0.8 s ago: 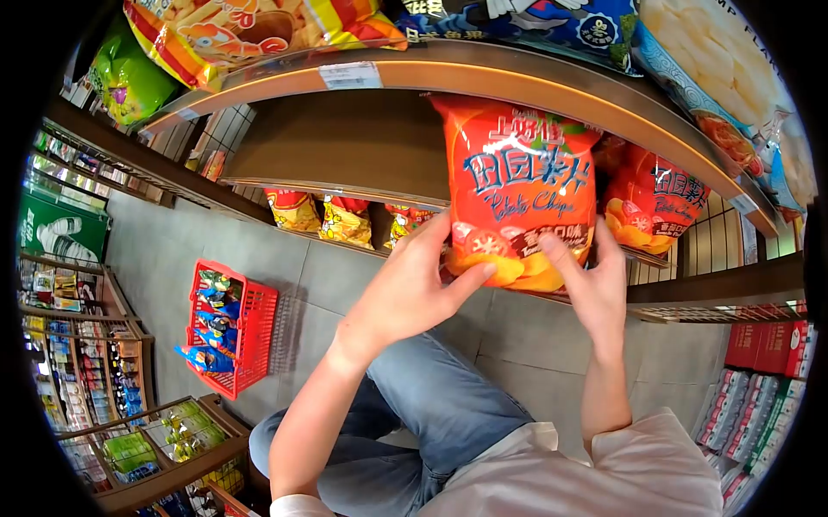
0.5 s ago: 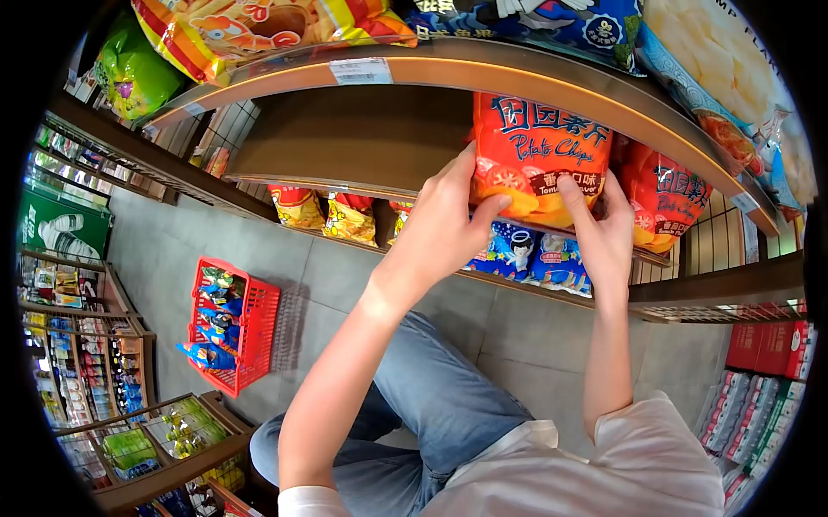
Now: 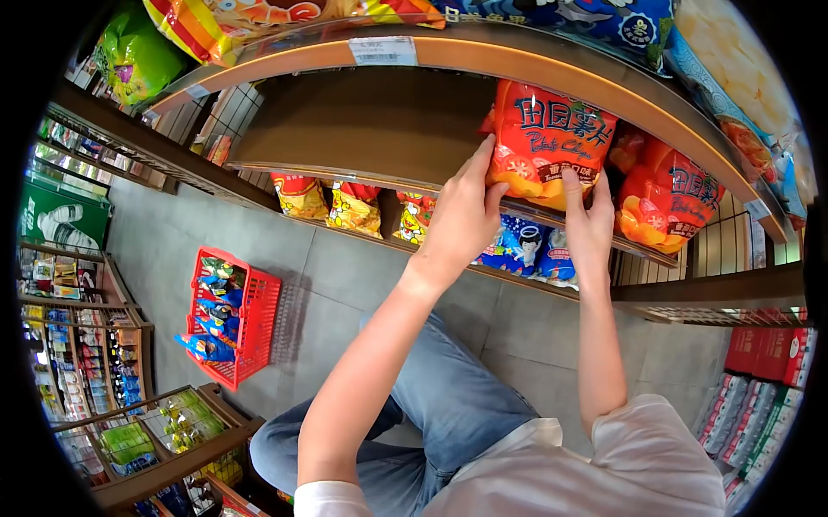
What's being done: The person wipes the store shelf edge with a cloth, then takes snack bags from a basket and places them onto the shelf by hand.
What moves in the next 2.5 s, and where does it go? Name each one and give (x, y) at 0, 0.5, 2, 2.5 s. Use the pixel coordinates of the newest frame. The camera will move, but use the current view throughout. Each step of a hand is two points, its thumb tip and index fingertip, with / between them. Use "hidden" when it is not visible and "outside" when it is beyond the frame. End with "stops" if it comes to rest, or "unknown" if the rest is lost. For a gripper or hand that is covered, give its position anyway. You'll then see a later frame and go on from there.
left hand: (500, 185)/(492, 141) (380, 222)/(373, 191) (228, 359)/(231, 357) (242, 350)/(241, 351)
right hand: (568, 169)/(577, 157) (521, 218)/(537, 186) (187, 343)/(191, 339) (175, 352)/(180, 351)

